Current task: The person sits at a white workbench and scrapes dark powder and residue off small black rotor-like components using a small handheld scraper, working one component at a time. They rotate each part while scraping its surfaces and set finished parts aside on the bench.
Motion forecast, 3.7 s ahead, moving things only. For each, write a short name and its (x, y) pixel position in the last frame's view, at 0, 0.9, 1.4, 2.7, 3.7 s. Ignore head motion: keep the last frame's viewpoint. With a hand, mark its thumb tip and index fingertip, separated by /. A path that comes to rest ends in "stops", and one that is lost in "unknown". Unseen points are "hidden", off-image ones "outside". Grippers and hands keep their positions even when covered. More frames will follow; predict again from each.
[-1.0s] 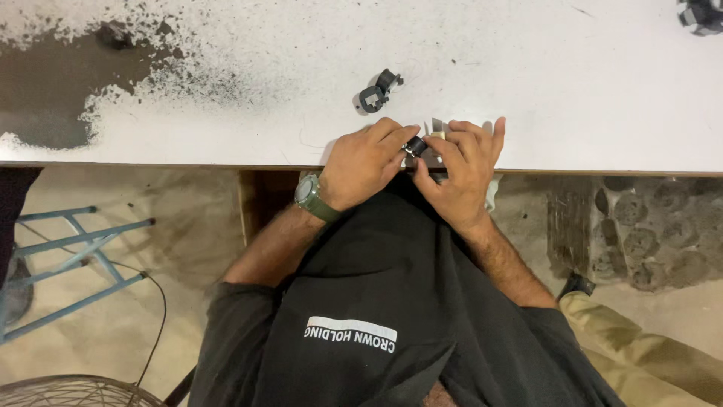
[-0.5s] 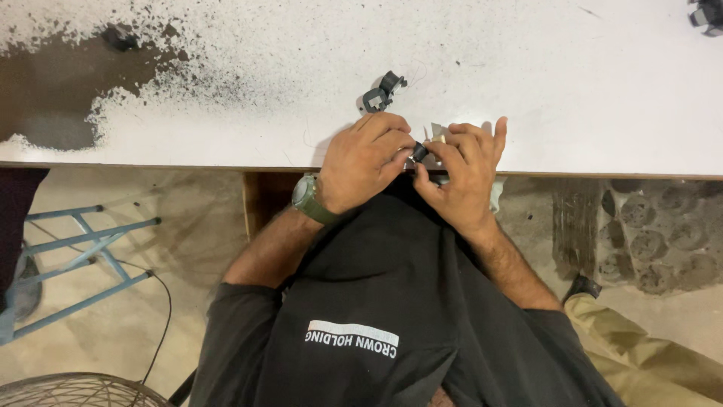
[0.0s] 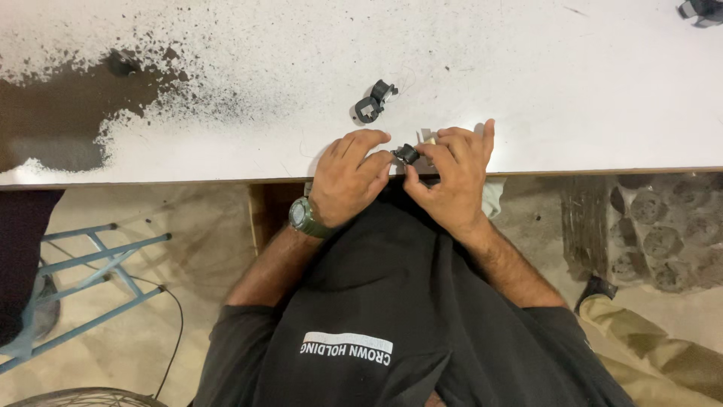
small metal scraper with cream handle: (429, 140) (426, 141) (422, 142) (423, 142) (427, 184)
left hand: (385, 165)/(387, 155) (382, 166)/(385, 155) (385, 159)/(384, 150) (384, 163)/(380, 156) (399, 165)/(393, 160)
right hand: (410, 168)/(419, 149) (407, 171)/(416, 152) (405, 172)/(411, 153) (410, 171)/(414, 152) (421, 179)/(424, 172)

